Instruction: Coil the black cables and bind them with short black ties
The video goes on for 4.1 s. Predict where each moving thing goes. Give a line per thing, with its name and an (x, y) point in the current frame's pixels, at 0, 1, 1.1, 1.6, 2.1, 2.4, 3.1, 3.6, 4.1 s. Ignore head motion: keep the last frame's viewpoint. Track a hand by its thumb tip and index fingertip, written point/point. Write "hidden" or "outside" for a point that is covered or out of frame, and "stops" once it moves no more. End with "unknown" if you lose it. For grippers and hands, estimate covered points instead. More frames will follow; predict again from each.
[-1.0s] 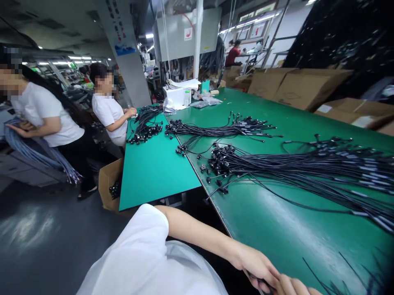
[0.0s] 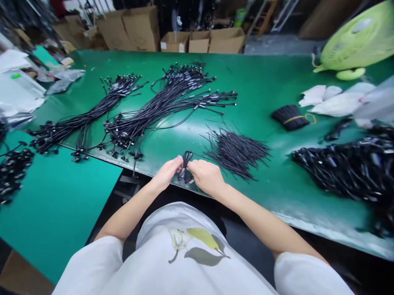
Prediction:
black cable: (185, 167) (188, 164) (188, 161) (253, 150) hidden hidden hidden hidden hidden
black cable: hidden hidden hidden hidden hidden hidden (134, 128) (132, 103) (135, 123)
left hand: (182, 157)/(188, 166) (193, 160)/(192, 160) (193, 158)/(191, 160) (176, 151)/(175, 144) (150, 137)/(148, 128) (150, 139)/(150, 132) (108, 167)/(110, 172) (97, 153)/(103, 158) (100, 169)/(103, 171)
right hand: (190, 168)/(189, 172) (196, 169)/(194, 175) (199, 169)/(197, 165) (255, 161)/(256, 149) outside (244, 146)/(240, 141) (173, 88)/(175, 89) (183, 55)/(184, 52) (181, 76)/(178, 79)

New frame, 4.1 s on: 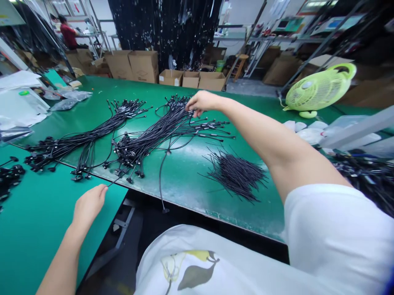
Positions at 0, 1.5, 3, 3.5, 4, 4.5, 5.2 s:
black cable: (148, 143) (186, 177) (186, 185) (197, 190) (201, 190) (211, 217) (215, 193)
left hand: (106, 188)/(107, 191) (175, 179)/(182, 186) (179, 177)/(187, 189) (201, 198)/(199, 207) (198, 188)/(197, 201) (214, 214)/(207, 222) (217, 196)/(212, 203)
right hand: (191, 108)/(187, 109) (192, 164)/(198, 163) (194, 170)/(193, 183) (204, 173)/(194, 179) (208, 183)/(200, 175) (211, 217)/(213, 219) (242, 169)/(240, 170)

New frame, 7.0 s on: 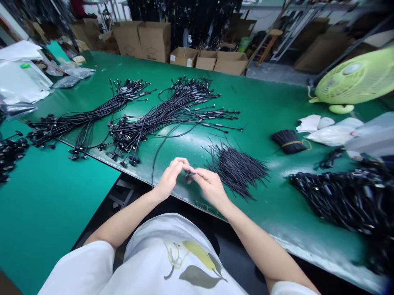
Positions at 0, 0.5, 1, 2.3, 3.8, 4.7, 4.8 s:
black cable: (159, 147) (159, 147) (159, 147) hidden (180, 178) (176, 180) (170, 180)
left hand: (184, 165)/(194, 173) (187, 176)/(191, 189) (191, 178)/(194, 173) unknown
right hand: (194, 171)/(193, 179) (191, 179)/(193, 187) (195, 175)/(198, 188) outside (185, 180)/(192, 178) (180, 182)/(182, 178) (180, 173)/(180, 173)

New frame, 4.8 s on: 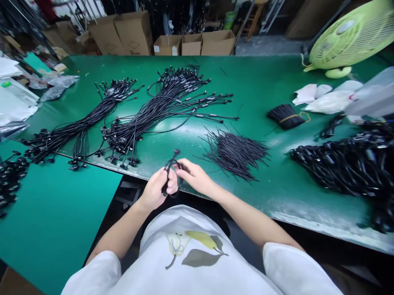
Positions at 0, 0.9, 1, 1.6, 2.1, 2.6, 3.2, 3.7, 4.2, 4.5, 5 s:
black cable: (172, 175) (180, 173) (182, 174) (182, 174) (193, 186) (194, 182) (195, 193) (200, 198) (203, 199) (200, 183) (191, 175)
left hand: (168, 172)/(172, 181) (169, 168)/(176, 181) (170, 170)/(177, 182) (186, 184)/(187, 173) (194, 182)/(198, 191) (196, 181)/(200, 188) (193, 194)/(192, 201) (200, 198)/(195, 205) (201, 200)/(197, 207) (196, 187)/(195, 194) (191, 180)/(192, 185)
right hand: (178, 168)/(179, 167) (189, 159)/(187, 167) (191, 157)/(190, 167) (189, 160)/(182, 160) (192, 148)/(187, 160) (195, 150)/(192, 160) (200, 197)/(195, 192) (200, 201)/(200, 197) (205, 200)/(205, 202) (214, 184)/(206, 173) (237, 153)/(235, 150)

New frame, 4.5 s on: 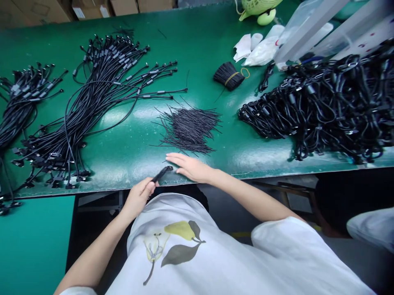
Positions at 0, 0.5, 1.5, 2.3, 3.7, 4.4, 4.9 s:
black cable: (160, 175) (146, 171) (150, 168) (163, 166) (144, 180) (148, 171) (151, 166)
short black tie: hidden hidden (201, 124) hidden (144, 180) (149, 172) hidden
left hand: (156, 182)/(158, 187) (146, 178)/(151, 182) (152, 175)/(157, 178) (159, 179)/(162, 177) (144, 175)/(153, 176) (147, 177)/(153, 167) (146, 172)/(155, 172)
right hand: (174, 171)/(165, 162) (188, 131)/(187, 127) (202, 125)/(199, 127) (155, 187)/(153, 185) (149, 180)/(153, 182) (149, 170)/(153, 177) (148, 165)/(147, 153)

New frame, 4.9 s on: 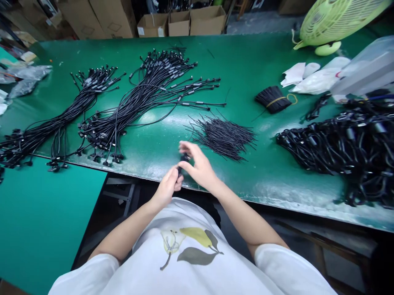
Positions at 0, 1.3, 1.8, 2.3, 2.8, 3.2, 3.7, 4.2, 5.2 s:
black cable: hidden (154, 122) (161, 117) (159, 154) (171, 108) (164, 158) (156, 162) (142, 151) (157, 168)
left hand: (178, 168)/(182, 171) (147, 151)/(155, 143) (100, 167)/(103, 170) (138, 162)/(141, 164) (116, 166)/(116, 169) (138, 160)/(131, 164) (132, 177)/(144, 178) (121, 157)/(127, 146) (148, 168)/(156, 181)
right hand: (182, 161)/(182, 151) (273, 122)/(291, 101) (206, 65)/(211, 66) (191, 154)/(194, 155) unknown

